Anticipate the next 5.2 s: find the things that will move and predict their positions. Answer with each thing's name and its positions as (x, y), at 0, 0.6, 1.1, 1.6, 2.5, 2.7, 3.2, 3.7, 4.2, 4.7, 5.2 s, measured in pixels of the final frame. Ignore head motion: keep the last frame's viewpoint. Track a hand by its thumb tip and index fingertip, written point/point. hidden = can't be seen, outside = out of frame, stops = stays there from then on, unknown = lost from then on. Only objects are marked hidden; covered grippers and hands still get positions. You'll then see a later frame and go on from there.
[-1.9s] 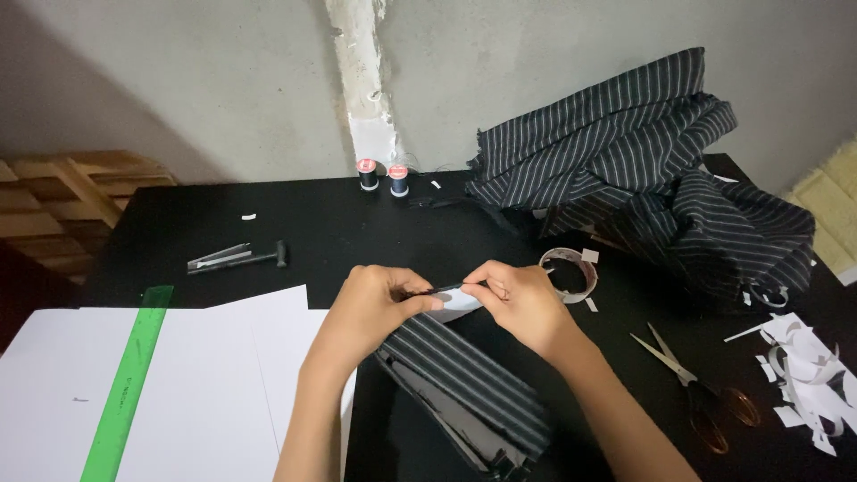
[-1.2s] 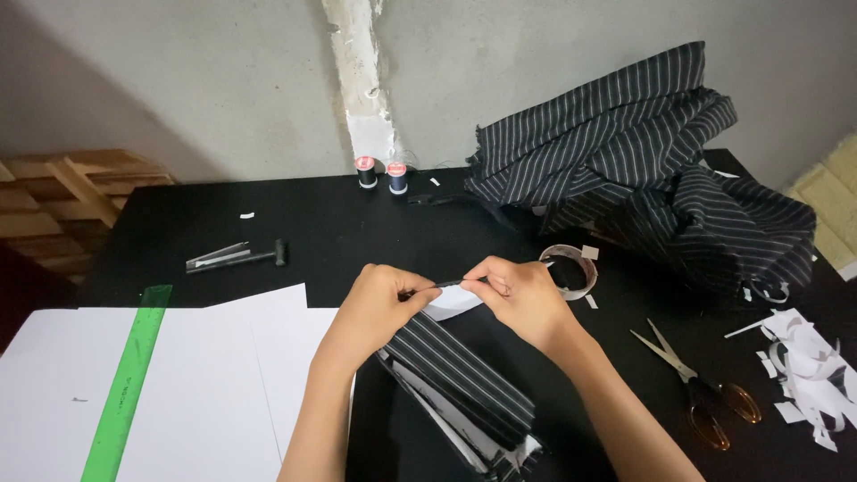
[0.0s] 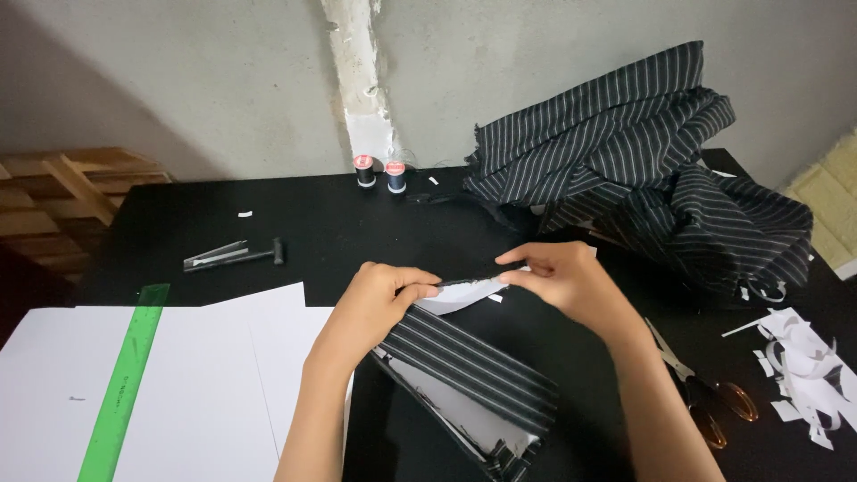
pinstriped fabric piece with white paper backing: (437, 348) (441, 364) (429, 364) (490, 314) (392, 319) (405, 342) (418, 397) (422, 385) (424, 389) (434, 391) (436, 388)
left hand: (431, 290)/(442, 281) (455, 304)/(458, 305) (441, 295)/(452, 293) (450, 298)/(463, 239) (390, 312)/(430, 263) (436, 286)/(427, 290) (454, 346)/(468, 320) (444, 264)/(449, 284) (458, 286)/(466, 278) (454, 279)/(458, 278) (447, 276)/(443, 299)
right hand: (506, 281)/(499, 263) (475, 283)/(471, 285) (496, 282)/(491, 272) (565, 305)/(557, 296) (694, 268)/(688, 264) (656, 255)/(676, 248) (567, 287)/(560, 284) (551, 278)/(545, 277) (548, 276)/(541, 273) (552, 273)/(544, 270) (554, 271)/(545, 269)

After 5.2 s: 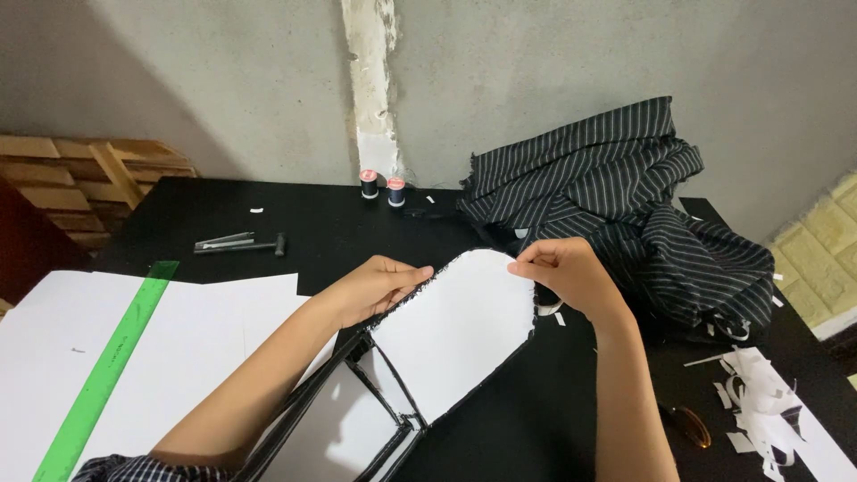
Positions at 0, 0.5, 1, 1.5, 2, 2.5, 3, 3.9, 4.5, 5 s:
pinstriped fabric piece with white paper backing: (403, 372) (416, 381) (416, 379) (421, 378) (431, 384) (436, 384) (438, 384) (439, 387) (430, 383) (432, 384)
left hand: (426, 273)/(420, 293) (439, 287)/(441, 279) (438, 285)/(443, 297) (433, 274)/(431, 298) (443, 286)/(445, 294) (454, 312)/(450, 301) (433, 297)/(444, 311) (436, 270)/(456, 288) (454, 289)/(455, 271) (438, 264)/(454, 280)
right hand: (520, 276)/(512, 273) (521, 274)/(516, 271) (519, 270)/(514, 268) (523, 268)/(518, 263) (526, 262)/(520, 256) stops

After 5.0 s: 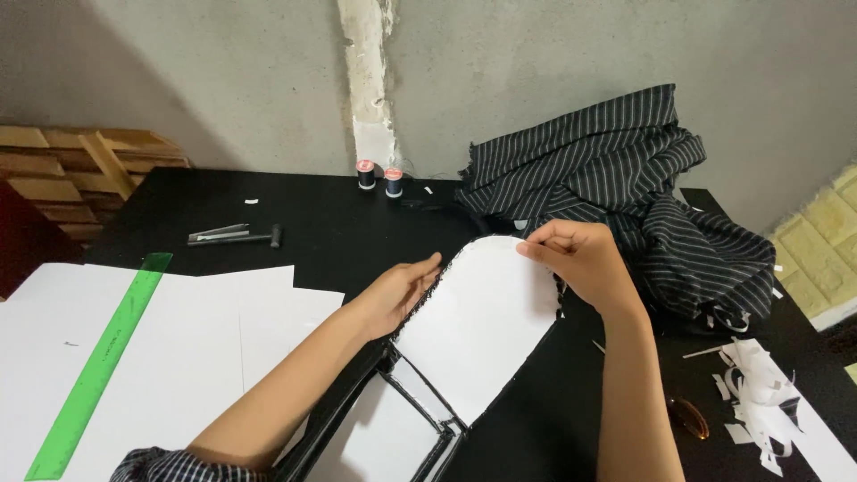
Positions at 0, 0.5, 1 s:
left hand: (435, 256)/(452, 273) (453, 261)/(470, 282) (467, 274)/(427, 301)

